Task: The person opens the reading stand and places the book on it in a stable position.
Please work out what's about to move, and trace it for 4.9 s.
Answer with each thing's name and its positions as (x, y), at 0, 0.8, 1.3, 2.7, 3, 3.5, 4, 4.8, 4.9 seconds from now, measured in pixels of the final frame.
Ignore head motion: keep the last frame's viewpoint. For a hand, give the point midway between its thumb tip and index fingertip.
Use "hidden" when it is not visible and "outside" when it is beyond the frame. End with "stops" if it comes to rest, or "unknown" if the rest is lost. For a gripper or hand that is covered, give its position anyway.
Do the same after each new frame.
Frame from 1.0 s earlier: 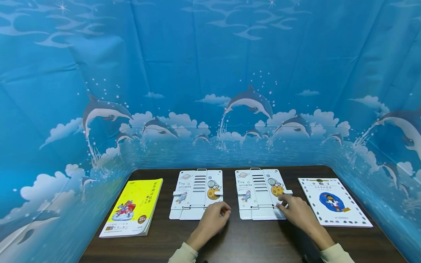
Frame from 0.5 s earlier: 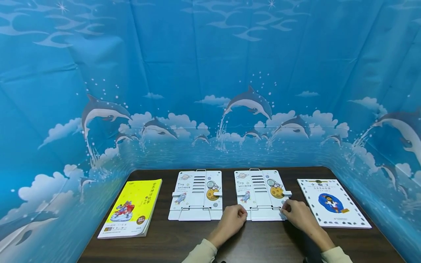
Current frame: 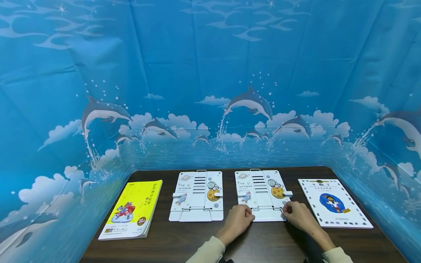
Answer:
left hand: (248, 215) (245, 214) (246, 214) (234, 189) (232, 187) (233, 191) (233, 186) (234, 183) (234, 182)
right hand: (279, 215) (278, 215) (278, 215) (280, 188) (282, 185) (281, 188) (282, 188) stops

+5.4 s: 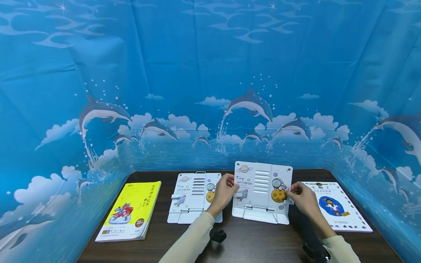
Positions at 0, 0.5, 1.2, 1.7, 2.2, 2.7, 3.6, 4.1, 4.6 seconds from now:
white reading stand with space cartoons: (262, 193) (261, 193) (253, 195) (248, 195) (243, 193) stops
left hand: (233, 182) (232, 181) (229, 175) (229, 169) (232, 163) (237, 161) (232, 190) (239, 194) (240, 195)
right hand: (285, 192) (284, 196) (270, 204) (256, 208) (243, 214) (237, 209) (236, 208) (240, 201) (251, 166)

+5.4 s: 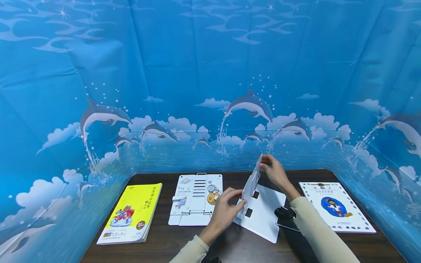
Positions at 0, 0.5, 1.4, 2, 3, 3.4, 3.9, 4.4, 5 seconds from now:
white reading stand with space cartoons: (251, 191) (255, 188) stops
left hand: (242, 197) (236, 187) (230, 170) stops
right hand: (257, 160) (270, 161) (280, 167) (283, 168) (263, 248) (263, 248) (264, 235) (261, 203) (262, 205)

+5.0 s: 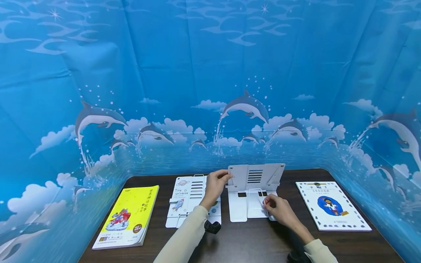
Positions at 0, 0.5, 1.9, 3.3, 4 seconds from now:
white reading stand with space cartoons: (254, 188) (255, 189) (256, 192) (259, 191) (262, 196)
left hand: (228, 173) (228, 178) (227, 184) (233, 190) (258, 207)
right hand: (260, 206) (259, 206) (261, 205) (280, 176) (265, 165)

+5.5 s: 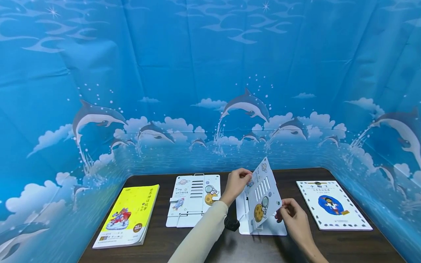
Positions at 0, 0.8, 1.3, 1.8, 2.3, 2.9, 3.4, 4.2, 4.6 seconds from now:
white reading stand with space cartoons: (261, 197) (261, 196) (263, 195) (262, 192) (263, 185) (260, 181) (259, 179) stops
left hand: (247, 175) (253, 171) (246, 172) (238, 173) (233, 176) (230, 179) (229, 177) (246, 184) (273, 207)
right hand: (275, 205) (265, 213) (271, 210) (280, 202) (285, 184) (279, 172) (277, 170) (311, 181) (338, 201)

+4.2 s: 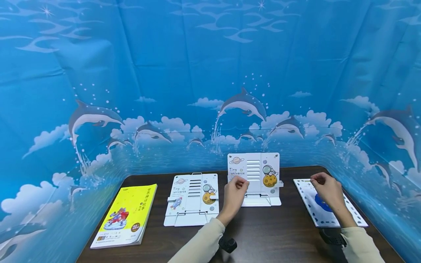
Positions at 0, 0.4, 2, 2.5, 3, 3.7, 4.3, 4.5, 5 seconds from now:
white book with blue circle illustration: (326, 202) (326, 202) (309, 212) (308, 205) (300, 191) (271, 175) (259, 166) (257, 163) (258, 161)
left hand: (243, 183) (270, 205) (285, 215) (282, 217) (273, 200) (247, 177) (235, 169) (233, 165) (233, 163)
right hand: (308, 180) (334, 199) unknown

